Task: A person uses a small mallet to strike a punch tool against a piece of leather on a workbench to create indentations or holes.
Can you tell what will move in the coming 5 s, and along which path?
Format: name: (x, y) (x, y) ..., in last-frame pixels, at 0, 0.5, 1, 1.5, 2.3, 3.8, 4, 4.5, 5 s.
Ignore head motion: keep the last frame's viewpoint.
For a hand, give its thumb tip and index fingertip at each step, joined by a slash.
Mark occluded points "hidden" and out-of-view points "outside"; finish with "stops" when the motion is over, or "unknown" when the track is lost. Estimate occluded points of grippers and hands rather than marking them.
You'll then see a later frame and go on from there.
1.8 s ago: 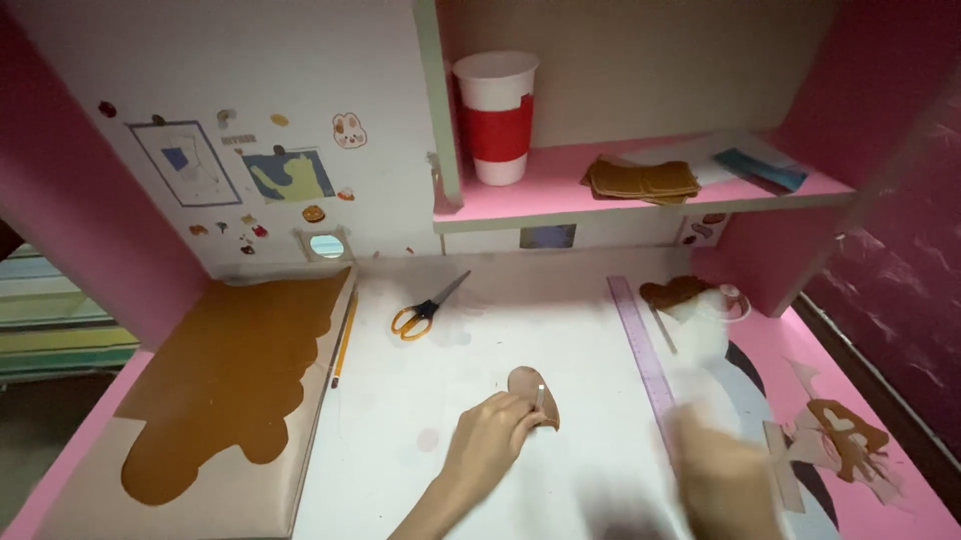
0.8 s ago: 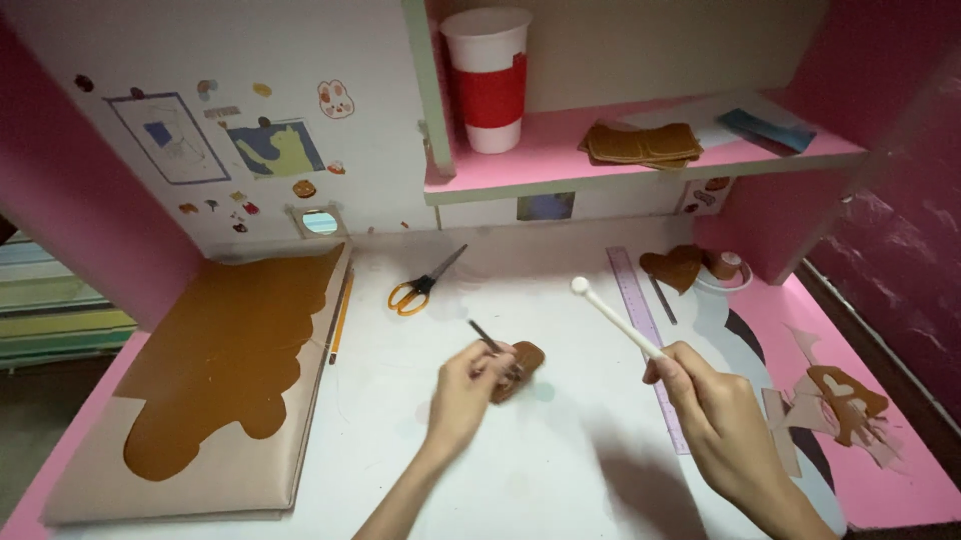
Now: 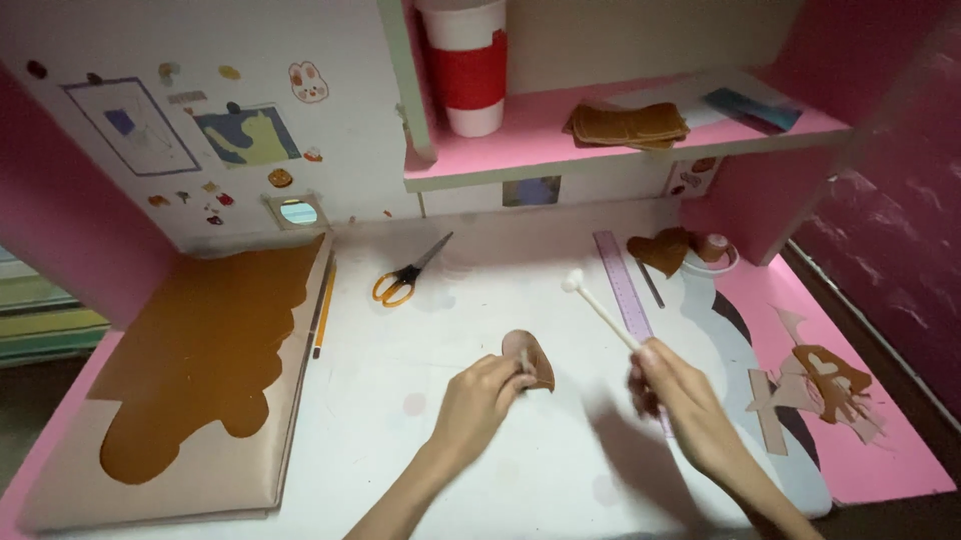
small white mallet: (610, 318) (538, 331) (536, 329) (531, 329) (532, 327) (575, 327) (765, 280) (581, 380) (637, 292)
metal punch tool: (524, 363) (506, 359) (462, 334) (505, 347) (515, 351) (527, 353) stops
left hand: (524, 378)/(525, 382) (511, 373)/(500, 388) (468, 335)/(479, 342) (516, 359)/(513, 375) (528, 364)/(524, 371) (522, 372)/(533, 379) (521, 371)/(527, 380) (532, 373)/(533, 378) (523, 378)/(533, 377)
right hand: (644, 353)/(634, 386) (542, 386)/(562, 378) (544, 388)/(558, 373) (544, 383)/(554, 370) (545, 383)/(555, 370) (620, 334)/(619, 373) (760, 344)/(718, 393) (606, 416)/(631, 417) (676, 360)/(694, 320)

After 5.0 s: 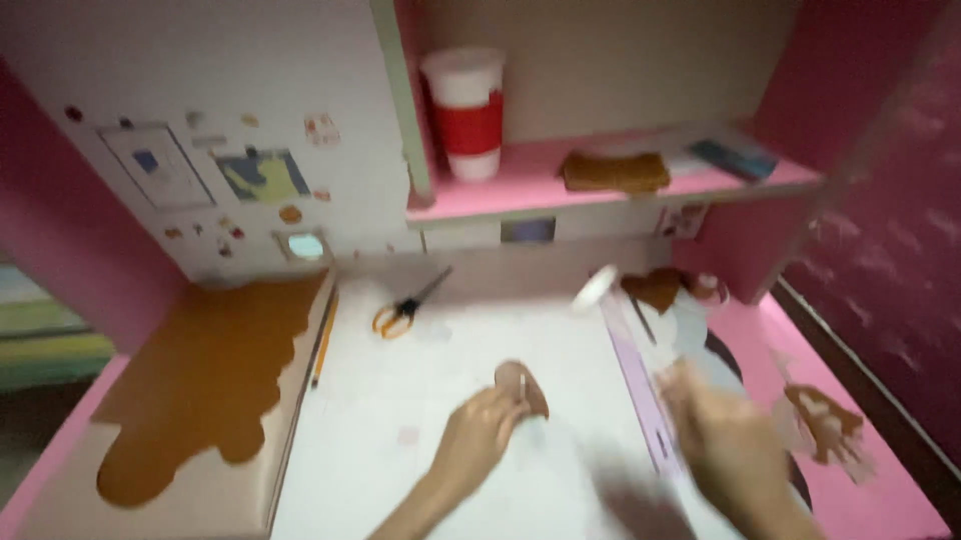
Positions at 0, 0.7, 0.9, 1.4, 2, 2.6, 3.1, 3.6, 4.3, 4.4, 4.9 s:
small white mallet: (628, 330) (567, 411) (603, 342) (579, 387) (668, 316) (600, 359) (591, 336) (581, 322) (592, 380) (615, 349) (623, 316)
metal punch tool: (522, 390) (518, 409) (521, 388) (524, 396) (514, 401) (475, 373) (531, 366) (536, 368) (542, 365) (535, 370) (496, 347)
brown leather heart piece: (522, 390) (522, 390) (522, 390) (522, 390) (522, 390) (502, 399) (541, 376) (538, 372) (538, 372) (538, 372) (518, 378)
left hand: (518, 413)/(527, 413) (523, 422)/(525, 416) (518, 409)/(522, 423) (519, 417)/(520, 419) (519, 408)/(506, 429) (485, 371)/(492, 380) (541, 379)/(528, 391) (541, 384)/(529, 401) (536, 384)/(554, 398) (537, 386)/(541, 402) (510, 355)/(517, 360)
right hand: (666, 398)/(683, 358) (605, 441)/(635, 437) (641, 401)/(649, 405) (623, 424)/(642, 412) (701, 367)/(693, 410) (629, 388)/(643, 433) (577, 388)/(601, 387) (617, 348)/(608, 383) (617, 422)/(646, 425) (647, 395)/(671, 406) (644, 350)/(643, 398)

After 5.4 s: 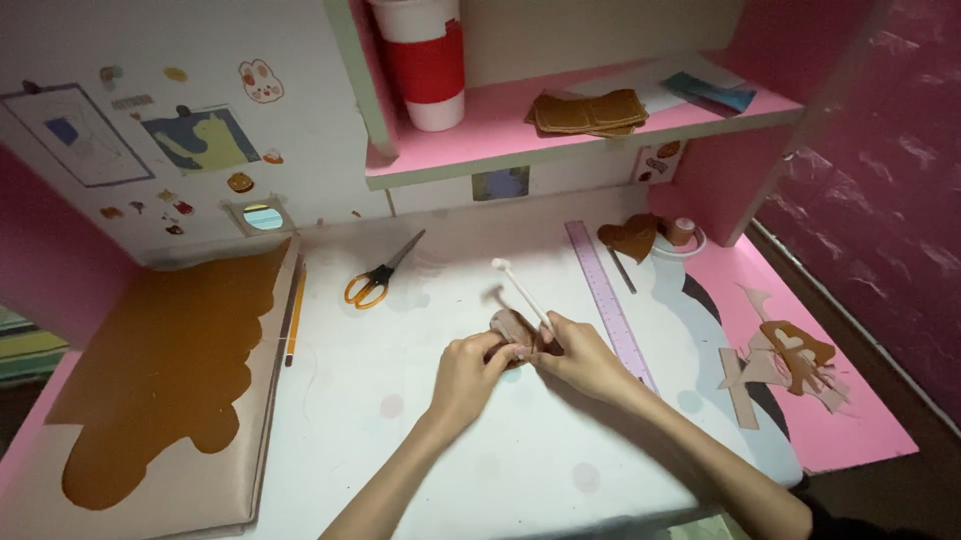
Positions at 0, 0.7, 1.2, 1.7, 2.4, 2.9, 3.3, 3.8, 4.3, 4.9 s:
small white mallet: (526, 295) (525, 298) (538, 286) (545, 288) (544, 288) (543, 286) (534, 295) (533, 299) (532, 301) (557, 285)
metal punch tool: (500, 332) (500, 327) (507, 336) (510, 339) (511, 337) (509, 328) (506, 329) (506, 332) (511, 337) (521, 332)
right hand: (537, 360)/(546, 347) (535, 359)/(545, 347) (536, 359)/(552, 338) (537, 363)/(557, 339) (538, 363)/(556, 339) (537, 361)/(557, 336) (536, 364)/(553, 347) (538, 361)/(554, 347) (536, 359)/(553, 345) (585, 306)/(571, 340)

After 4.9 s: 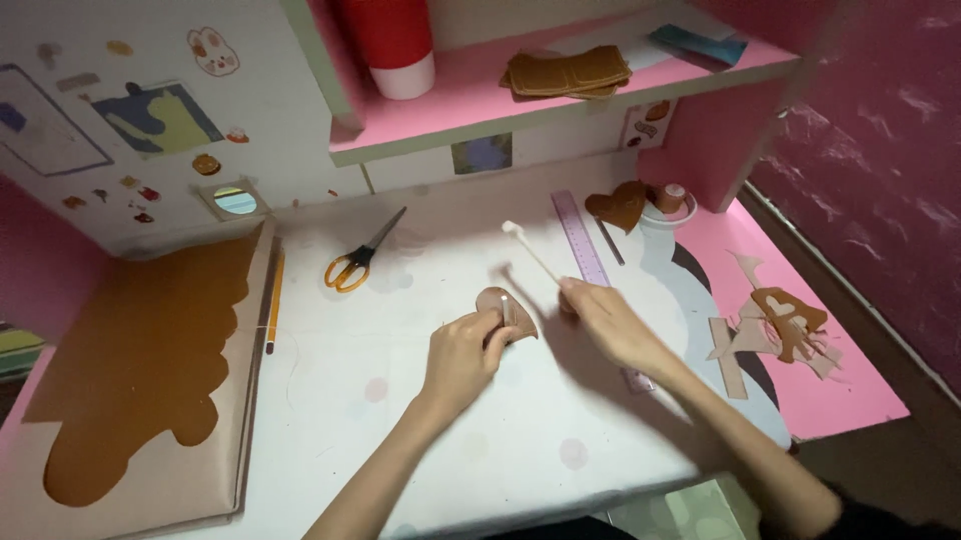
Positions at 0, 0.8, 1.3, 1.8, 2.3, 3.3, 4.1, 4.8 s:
small white mallet: (541, 262) (664, 246) (544, 331) (538, 365) (558, 341) (622, 269) (559, 339) (572, 276)
metal punch tool: (505, 312) (505, 317) (498, 333) (507, 335) (520, 337) (499, 318) (511, 324) (458, 294)
brown leather heart piece: (508, 315) (508, 315) (508, 315) (508, 315) (508, 315) (508, 315) (508, 315) (488, 330)
left hand: (513, 327)/(499, 346) (509, 336)/(491, 355) (511, 338)/(508, 343) (512, 344)/(511, 335) (512, 345)/(522, 337) (503, 324)/(485, 346) (519, 337)/(513, 344) (468, 290)/(482, 309)
right hand: (569, 283)/(557, 319) (668, 348)/(662, 334) (574, 369)/(603, 369) (573, 394)/(596, 392) (619, 339)/(630, 398) (705, 319)/(708, 377) (603, 363)/(620, 377) (578, 318)/(589, 346)

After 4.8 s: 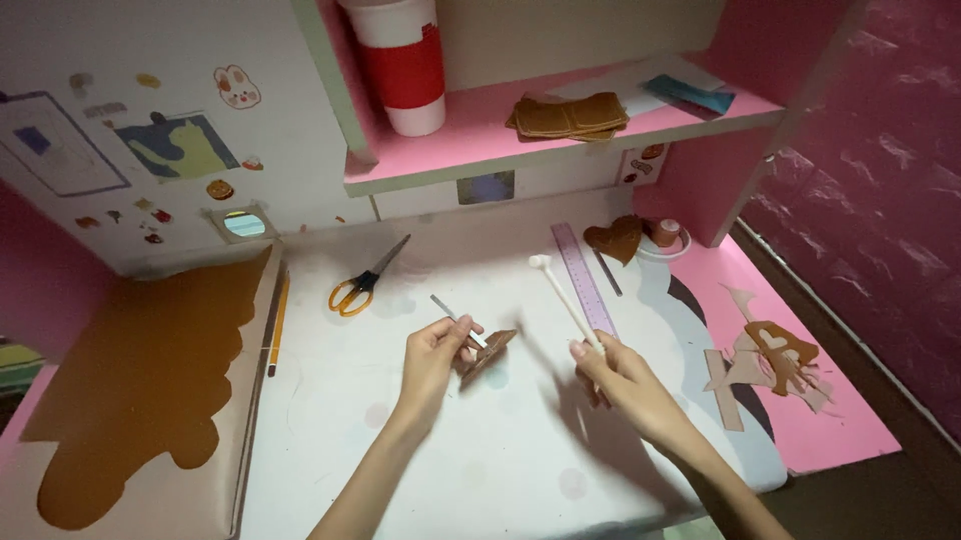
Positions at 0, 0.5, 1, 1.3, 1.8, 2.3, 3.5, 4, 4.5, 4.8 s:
small white mallet: (569, 306) (572, 292) (529, 308) (526, 312) (529, 315) (525, 314) (519, 316) (520, 329) stops
metal punch tool: (458, 321) (492, 338) (502, 347) (501, 343) (505, 344) (473, 320) (496, 326) (504, 334) stops
brown leather heart piece: (486, 357) (514, 363) (520, 343) (519, 341) (522, 342) (517, 346) (524, 348) stops
left hand: (468, 317)/(481, 336) (512, 346)/(515, 357) (517, 358)/(507, 371) (512, 357)/(500, 373) (515, 358)/(505, 374) (488, 334)/(486, 348) (502, 341)/(499, 357) (511, 340)/(516, 351) stops
right hand: (575, 347)/(585, 374) (553, 358)/(573, 353) (537, 373)/(552, 356) (536, 372)/(550, 357) (533, 371)/(551, 359) (533, 370)/(550, 354) (540, 364)/(549, 352) (536, 370)/(548, 356) (535, 371)/(528, 352) (531, 372)/(549, 355)

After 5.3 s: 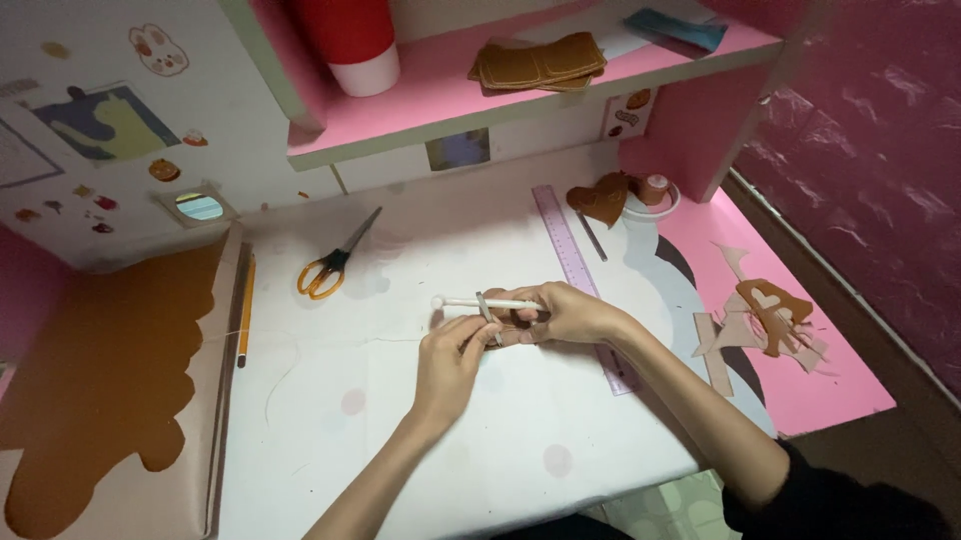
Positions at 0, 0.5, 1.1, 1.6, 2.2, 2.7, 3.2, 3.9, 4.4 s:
small white mallet: (491, 303) (491, 309) (519, 266) (611, 251) hidden hidden (623, 254) (732, 168) (559, 320)
left hand: (499, 324)/(501, 336) (493, 326)/(497, 340) (499, 330)/(497, 345) (492, 335)/(505, 348) (494, 331)/(488, 350) (480, 338)/(505, 342) (494, 334)/(491, 350) (496, 339)/(505, 328) (490, 337)/(508, 340)
right hand: (514, 349)/(532, 336) (512, 348)/(484, 318) (522, 324)/(515, 308) (656, 325)/(656, 337) (624, 343)/(651, 343) (646, 324)/(650, 326) (689, 318)/(689, 312) (702, 288)/(694, 292) (658, 345)/(661, 335)

